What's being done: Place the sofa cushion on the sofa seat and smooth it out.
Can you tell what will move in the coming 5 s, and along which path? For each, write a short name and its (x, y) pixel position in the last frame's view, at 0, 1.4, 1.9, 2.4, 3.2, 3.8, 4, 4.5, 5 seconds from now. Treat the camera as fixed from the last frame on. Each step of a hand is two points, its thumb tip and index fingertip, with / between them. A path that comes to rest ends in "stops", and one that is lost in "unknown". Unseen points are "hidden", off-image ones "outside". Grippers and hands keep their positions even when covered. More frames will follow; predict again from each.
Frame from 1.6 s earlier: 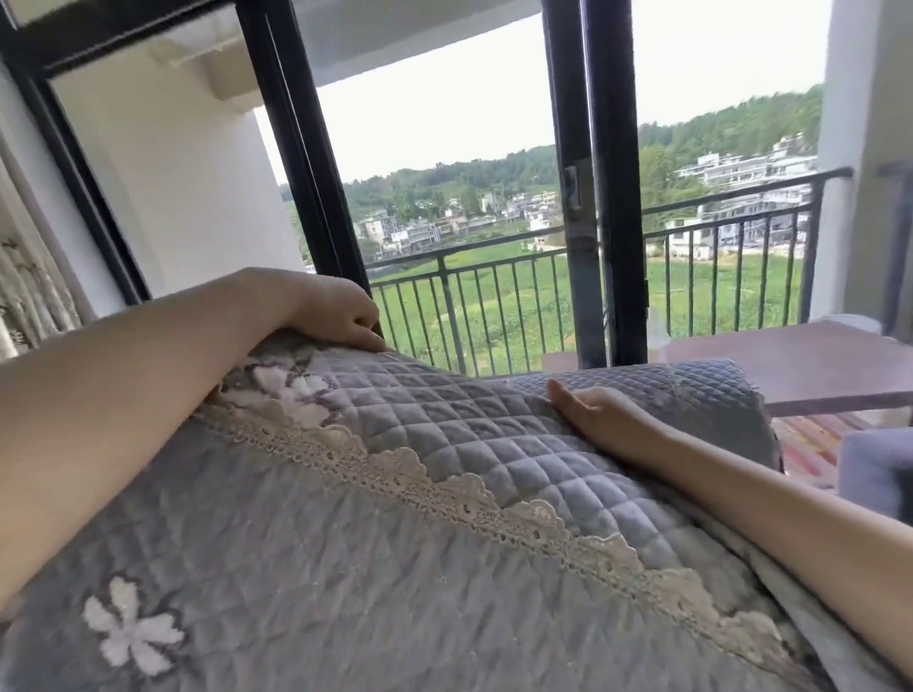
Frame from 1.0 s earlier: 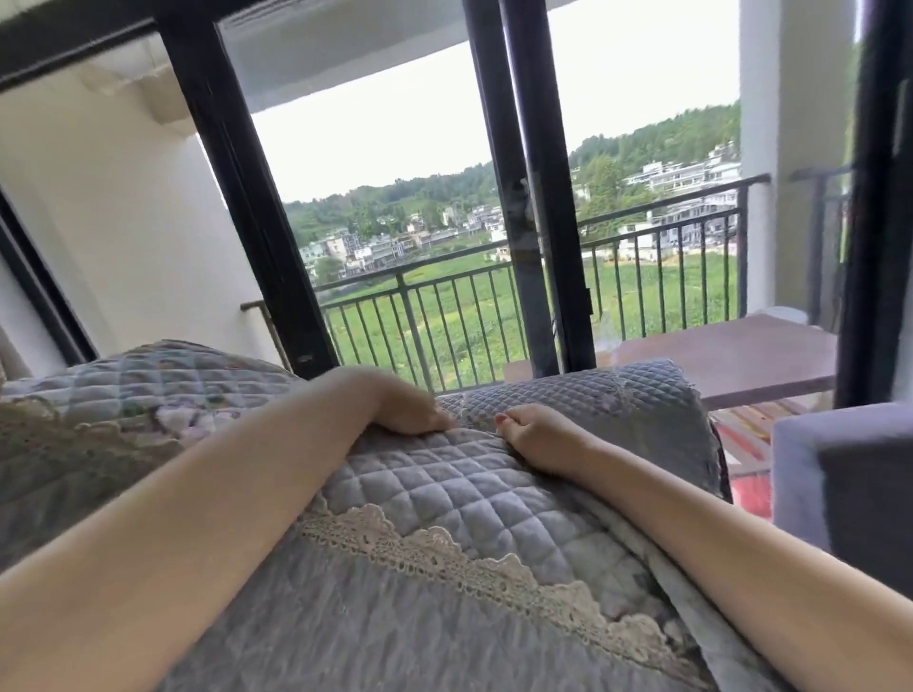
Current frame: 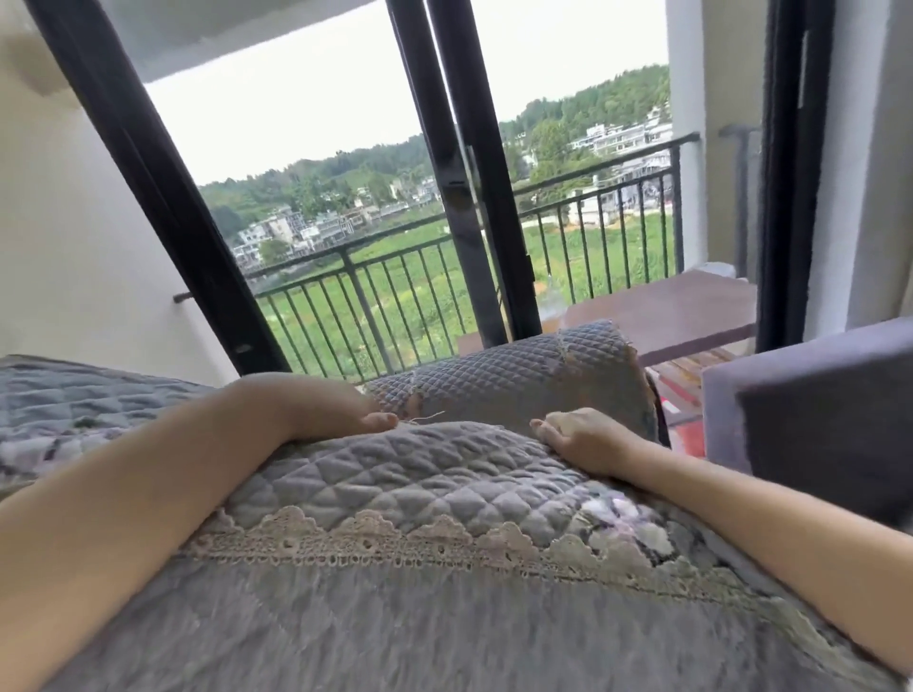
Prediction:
sofa cushion with gray quilted floral cover: (385, 578) (444, 615) (439, 567) (426, 578) (481, 607) outside outside outside outside
left hand: (403, 419)/(377, 433) (435, 438)/(402, 440) (467, 421)/(406, 434) (476, 430)/(428, 433) (548, 449)/(509, 462) (542, 510)/(507, 539) (552, 532)/(514, 567) (608, 573)/(564, 600) (626, 535)/(579, 570)
right hand: (531, 412)/(548, 447) (638, 477)/(646, 481) (613, 374)/(663, 389) (590, 436)/(614, 454) (620, 462)/(645, 483) (766, 583)/(795, 604) (849, 684)/outside (879, 580)/outside (761, 462)/(792, 498)

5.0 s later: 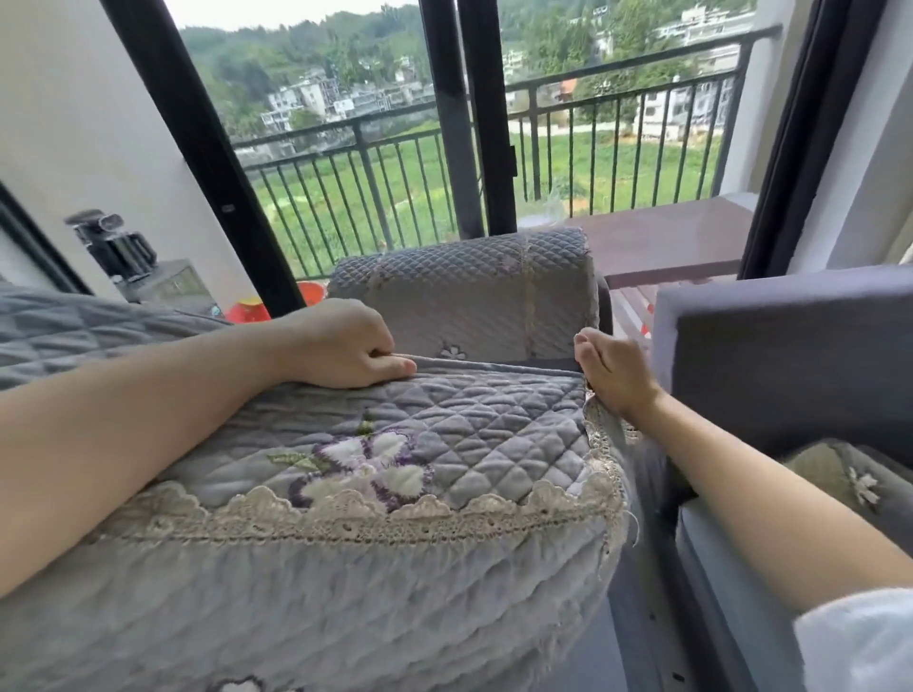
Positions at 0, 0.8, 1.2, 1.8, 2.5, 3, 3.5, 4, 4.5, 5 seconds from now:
sofa cushion with gray quilted floral cover: (300, 535) (273, 502) (272, 501) (270, 500) (405, 446) (409, 484) (240, 527) (131, 419) (40, 353) (4, 340)
left hand: (418, 360)/(356, 368) (380, 338)/(327, 352) unknown
right hand: (576, 336)/(588, 367) (496, 358)/(490, 400) unknown

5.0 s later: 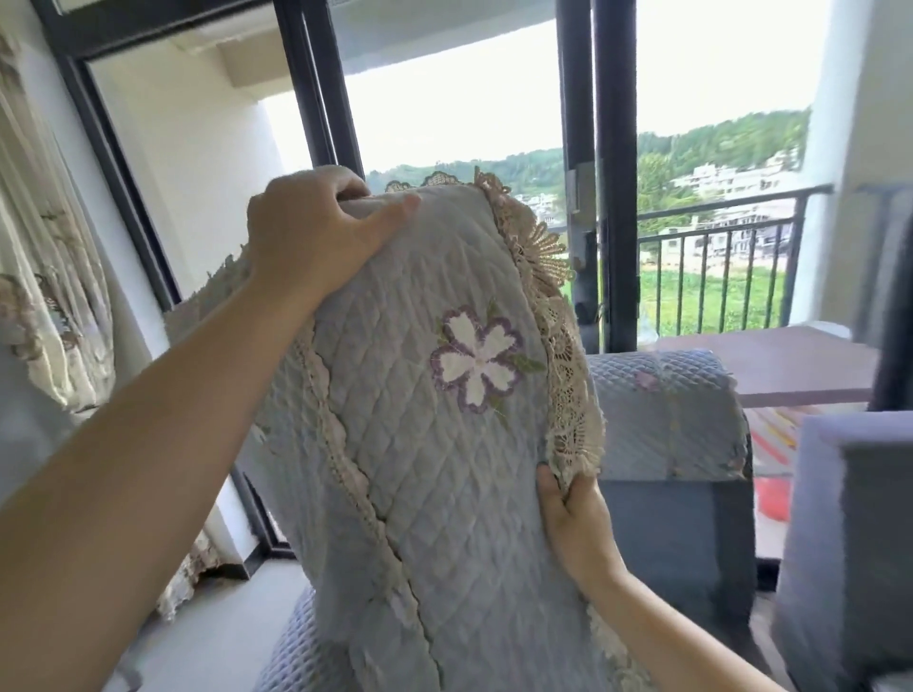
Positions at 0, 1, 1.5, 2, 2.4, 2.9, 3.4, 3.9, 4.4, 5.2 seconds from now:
sofa cushion with gray quilted floral cover: (407, 435) (632, 540) (614, 587) (591, 665) outside outside outside outside outside (370, 649)
left hand: (420, 186)/(377, 188) (806, 520)/(790, 460) outside/(689, 653) outside outside outside outside outside outside outside
right hand: (537, 466)/(543, 454) outside outside outside outside outside outside outside outside outside

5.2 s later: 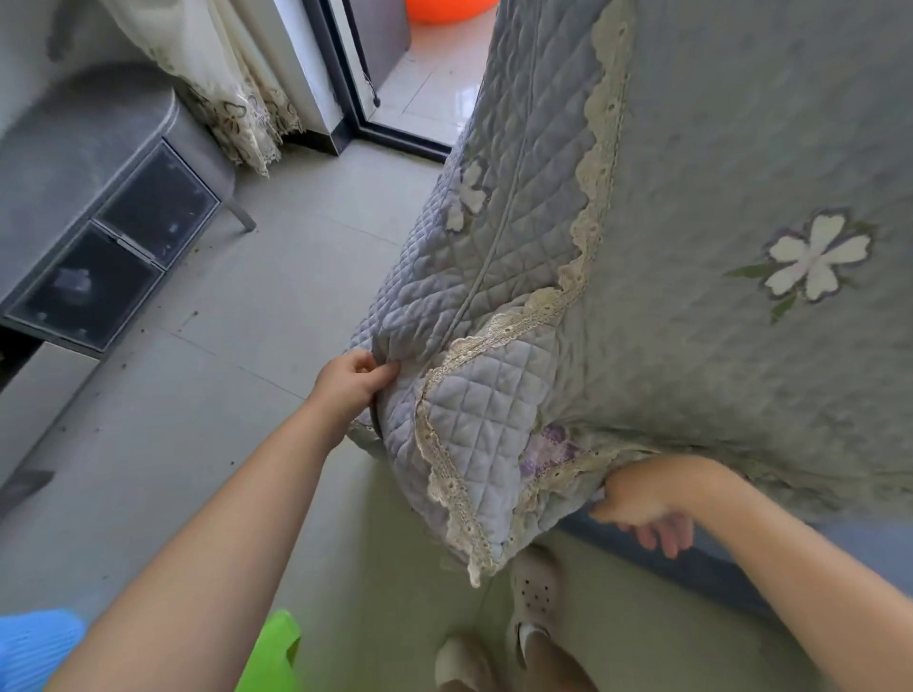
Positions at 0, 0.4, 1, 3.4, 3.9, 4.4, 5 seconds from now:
sofa cushion with gray quilted floral cover: (671, 264) (624, 245) (682, 276) (683, 353) (692, 318) (646, 323) (649, 314)
left hand: (399, 363)/(391, 373) (404, 355)/(373, 350) (392, 335)/(406, 318) (417, 277)/(423, 295) (420, 264)/(423, 286) (439, 283)/(435, 302) (495, 251)/(476, 271)
right hand: (590, 505)/(625, 534) (495, 410)/(525, 420) (697, 476)/(693, 480) (544, 369)/(570, 336) (499, 381)/(520, 321) (416, 369)/(474, 312) (473, 354)/(464, 314)

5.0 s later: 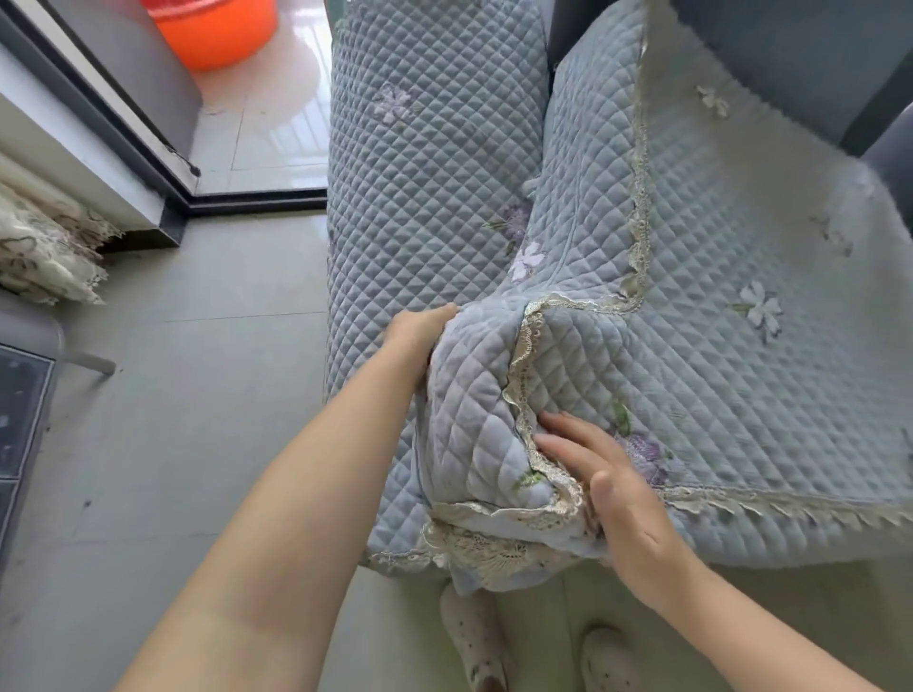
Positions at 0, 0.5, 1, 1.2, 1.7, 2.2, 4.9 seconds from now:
sofa cushion with gray quilted floral cover: (713, 314) (683, 325) (734, 354) (756, 382) (701, 352) (711, 350) (743, 326)
left hand: (468, 299)/(443, 324) (425, 339)/(431, 357) (420, 396)/(434, 430) (420, 474)/(443, 476) (379, 468)/(395, 480) (385, 438)/(398, 457) (657, 549)/(684, 544)
right hand: (593, 473)/(531, 415) (494, 479)/(505, 418) (579, 494)/(544, 450) (600, 507)/(564, 442) (552, 481)/(544, 416) (587, 443)/(572, 403) (827, 556)/(832, 549)

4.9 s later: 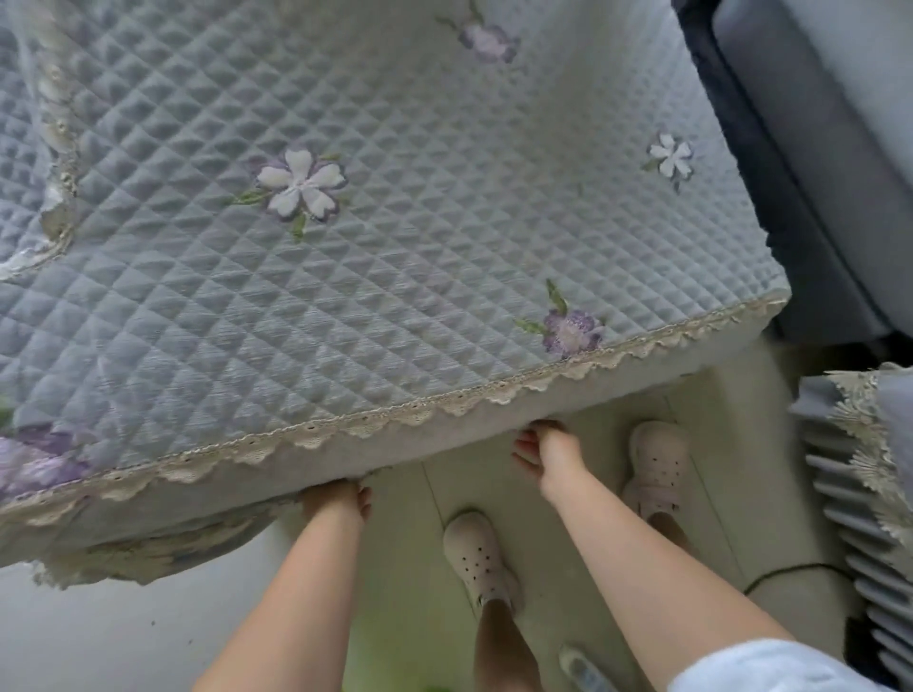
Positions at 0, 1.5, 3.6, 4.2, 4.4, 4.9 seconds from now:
sofa cushion with gray quilted floral cover: (385, 200) (450, 217) (583, 142) (510, 172) (510, 172) (492, 162)
left hand: (337, 480)/(356, 469) (599, 315)/(587, 388) (800, 297)/(798, 306) (600, 310)/(608, 317) (441, 363)/(422, 363) (98, 450)/(69, 469)
right hand: (535, 426)/(529, 421) (767, 247)/(752, 278) outside (806, 210)/(782, 221) (670, 269)/(660, 281) (368, 326)/(360, 315)

